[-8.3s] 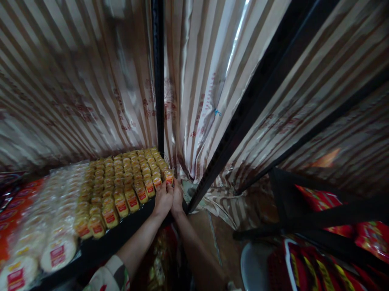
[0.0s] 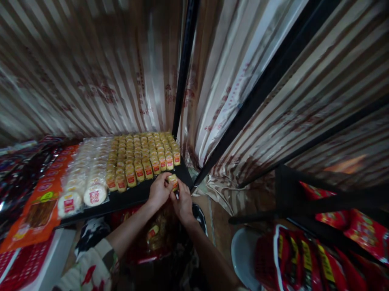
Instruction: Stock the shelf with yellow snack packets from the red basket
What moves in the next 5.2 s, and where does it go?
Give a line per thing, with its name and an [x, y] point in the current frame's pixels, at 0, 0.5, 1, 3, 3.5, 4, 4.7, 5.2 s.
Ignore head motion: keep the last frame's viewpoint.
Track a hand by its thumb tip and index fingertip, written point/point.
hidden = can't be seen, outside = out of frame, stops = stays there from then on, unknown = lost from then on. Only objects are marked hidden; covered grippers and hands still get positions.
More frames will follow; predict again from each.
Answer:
yellow snack packet with red label: [173, 181] [180, 165] [179, 163] stops
yellow snack packet with red label: hidden hidden hidden hidden hidden [156, 219] [161, 191] [163, 167]
left hand: [170, 182]/[171, 175] [179, 166]/[179, 159] [176, 168]/[180, 162] unknown
right hand: [173, 190]/[175, 179] [180, 171]/[184, 163] [178, 168]/[182, 160] unknown

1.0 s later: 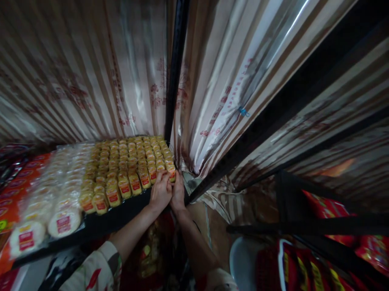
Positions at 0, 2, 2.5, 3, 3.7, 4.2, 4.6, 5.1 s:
yellow snack packet with red label: hidden hidden hidden [141, 246] [150, 214] [154, 180] [155, 176] [154, 182]

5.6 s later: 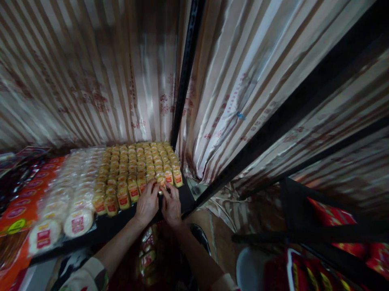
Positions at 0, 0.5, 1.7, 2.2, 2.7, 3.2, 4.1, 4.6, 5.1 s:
yellow snack packet with red label: hidden hidden hidden hidden [150, 245] [153, 232] [152, 213] [167, 207] [170, 187]

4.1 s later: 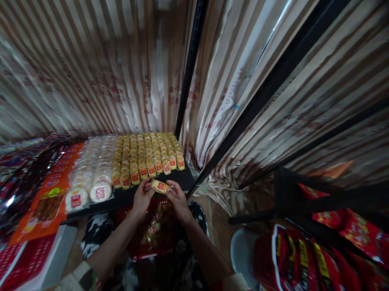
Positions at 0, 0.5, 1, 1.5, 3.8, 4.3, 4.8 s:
yellow snack packet with red label: [160, 187] [172, 183] [175, 169] stops
yellow snack packet with red label: hidden hidden hidden hidden hidden [152, 213] [156, 188]
left hand: [155, 187]/[152, 180] [169, 188]/[167, 186] [172, 185]/[176, 175] [168, 184]/[173, 172] unknown
right hand: [165, 192]/[167, 182] [174, 183]/[174, 181] [177, 171]/[180, 163] [177, 169]/[178, 166] [156, 216]/[154, 206] [159, 216]/[159, 210] [162, 196]/[162, 186]

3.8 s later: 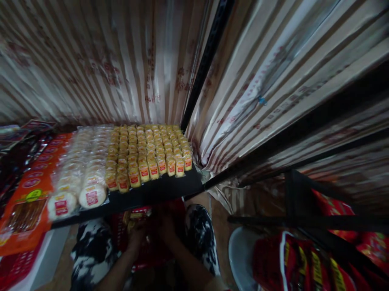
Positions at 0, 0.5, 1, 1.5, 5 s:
yellow snack packet with red label: hidden [154, 221] [159, 194] [162, 173] [163, 173]
right hand: [156, 220]/[155, 208] [162, 226]/[161, 218] [166, 204]/[166, 191] [168, 191]/[163, 177] [160, 218]/[153, 213]

